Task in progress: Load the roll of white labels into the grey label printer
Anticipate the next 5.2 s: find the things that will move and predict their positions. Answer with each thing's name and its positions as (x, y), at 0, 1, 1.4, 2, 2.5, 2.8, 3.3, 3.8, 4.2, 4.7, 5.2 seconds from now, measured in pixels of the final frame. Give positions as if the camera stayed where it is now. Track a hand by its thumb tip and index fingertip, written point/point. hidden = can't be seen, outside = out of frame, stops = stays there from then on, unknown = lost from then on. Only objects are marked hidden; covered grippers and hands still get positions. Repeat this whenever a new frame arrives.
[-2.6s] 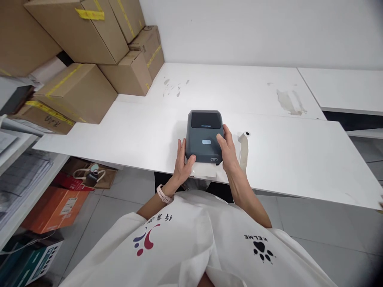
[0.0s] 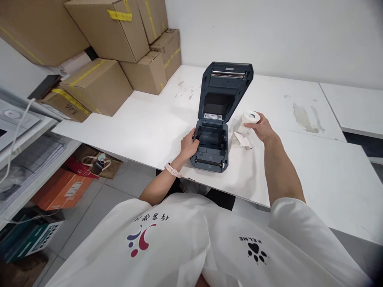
grey label printer: (214, 126) (214, 126) (214, 126) (214, 126) (214, 126) (214, 126) (214, 126) (213, 124) (211, 142) stops
small white label roll: hidden (222, 134) (211, 136) (225, 133) (212, 145) stops
right hand: (243, 126)/(251, 113) (219, 141)/(217, 129) (210, 139)/(209, 134) (222, 133)/(215, 136) (204, 144)/(205, 140) (206, 160)/(202, 151) (203, 162)/(198, 161) (267, 57)/(250, 60) (225, 147)/(218, 141) (220, 160)/(213, 151) (218, 160)/(212, 151)

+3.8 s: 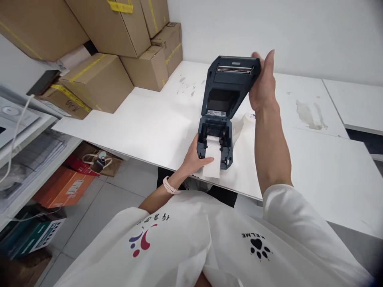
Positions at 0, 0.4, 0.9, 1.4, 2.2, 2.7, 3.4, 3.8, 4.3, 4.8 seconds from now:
grey label printer: (217, 121) (215, 139) (216, 139) (216, 139) (219, 136) (218, 122) stops
small white label roll: (213, 140) (213, 140) (213, 140) (213, 140) (213, 140) (213, 140) (212, 141) (267, 143) (257, 141) (257, 141)
left hand: (215, 157)/(198, 134) (191, 141)/(188, 134) (207, 149)/(198, 137) (214, 171)/(208, 179) (190, 139)/(197, 130) (210, 138)/(204, 121) (203, 138)/(202, 119) (202, 138)/(204, 121) (202, 138)/(203, 120) (202, 139)/(202, 120)
right hand: (275, 51)/(256, 55) (231, 143)/(223, 137) (225, 157)/(218, 147) (223, 157)/(217, 148) (236, 156)/(247, 134) (244, 72)/(269, 37) (210, 144)/(204, 141) (261, 148)/(260, 140) (259, 130)/(265, 116) (242, 123)/(235, 117)

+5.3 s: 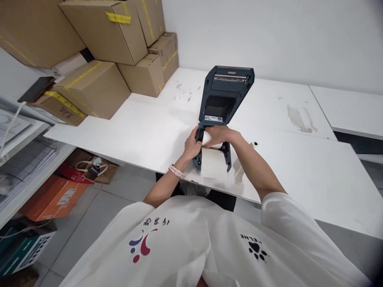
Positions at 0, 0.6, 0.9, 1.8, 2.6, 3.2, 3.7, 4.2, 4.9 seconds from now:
grey label printer: (215, 124) (215, 124) (215, 124) (216, 140) (214, 145) (213, 145) (214, 144) stops
left hand: (200, 144)/(199, 125) (201, 143)/(200, 125) (201, 142)/(200, 126) (186, 150)/(184, 141) (207, 151)/(197, 135) (213, 176)/(210, 187) (189, 160)/(191, 159) (191, 152)/(198, 142) (190, 151)/(196, 138)
right hand: (205, 146)/(206, 136) (206, 169)/(200, 156) (205, 168)/(200, 156) (252, 128)/(228, 121) (224, 155)/(230, 140) (224, 154)/(230, 140) (216, 150)/(234, 133) (245, 156)/(235, 145) (242, 159)/(240, 142)

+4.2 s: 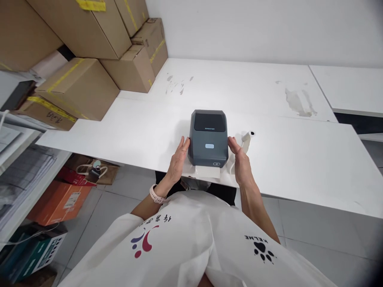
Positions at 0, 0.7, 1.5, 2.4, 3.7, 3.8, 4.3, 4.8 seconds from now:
grey label printer: (209, 138) (210, 137) (208, 118) stops
large white label roll: hidden hidden (205, 131) (249, 110) (246, 115) stops
small white label roll: (250, 136) (250, 136) (250, 136) hidden (206, 138) stops
left hand: (183, 148)/(191, 137) (182, 147)/(188, 133) (194, 138)/(194, 122) (193, 139)/(192, 122) (194, 138)/(192, 122) stops
right hand: (239, 147)/(229, 137) (236, 151)/(234, 133) (202, 136)/(198, 119) (243, 118)/(247, 100) (206, 137)/(200, 130) (207, 142)/(202, 137) (210, 159)/(202, 155) (203, 162)/(199, 152)

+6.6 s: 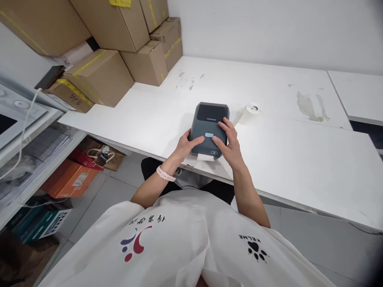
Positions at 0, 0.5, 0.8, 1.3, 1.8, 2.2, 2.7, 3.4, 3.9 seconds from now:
grey label printer: (209, 130) (209, 129) (208, 128) (207, 126) (209, 119) (211, 107) stops
small white label roll: hidden hidden hidden hidden hidden (209, 127) (209, 127) (256, 128) (254, 131)
left hand: (205, 136)/(201, 130) (200, 144)/(194, 135) (204, 157)/(204, 167) (208, 156)/(201, 166) (179, 131)/(182, 136) (203, 125)/(197, 115) (198, 126)/(196, 111) stops
right hand: (213, 138)/(217, 123) (213, 136)/(216, 126) (216, 136)/(210, 136) (216, 138)/(208, 136) (218, 141)/(223, 120) (253, 33)/(255, 20) (211, 124)/(208, 126) (251, 130)/(251, 126) (248, 118)/(257, 106)

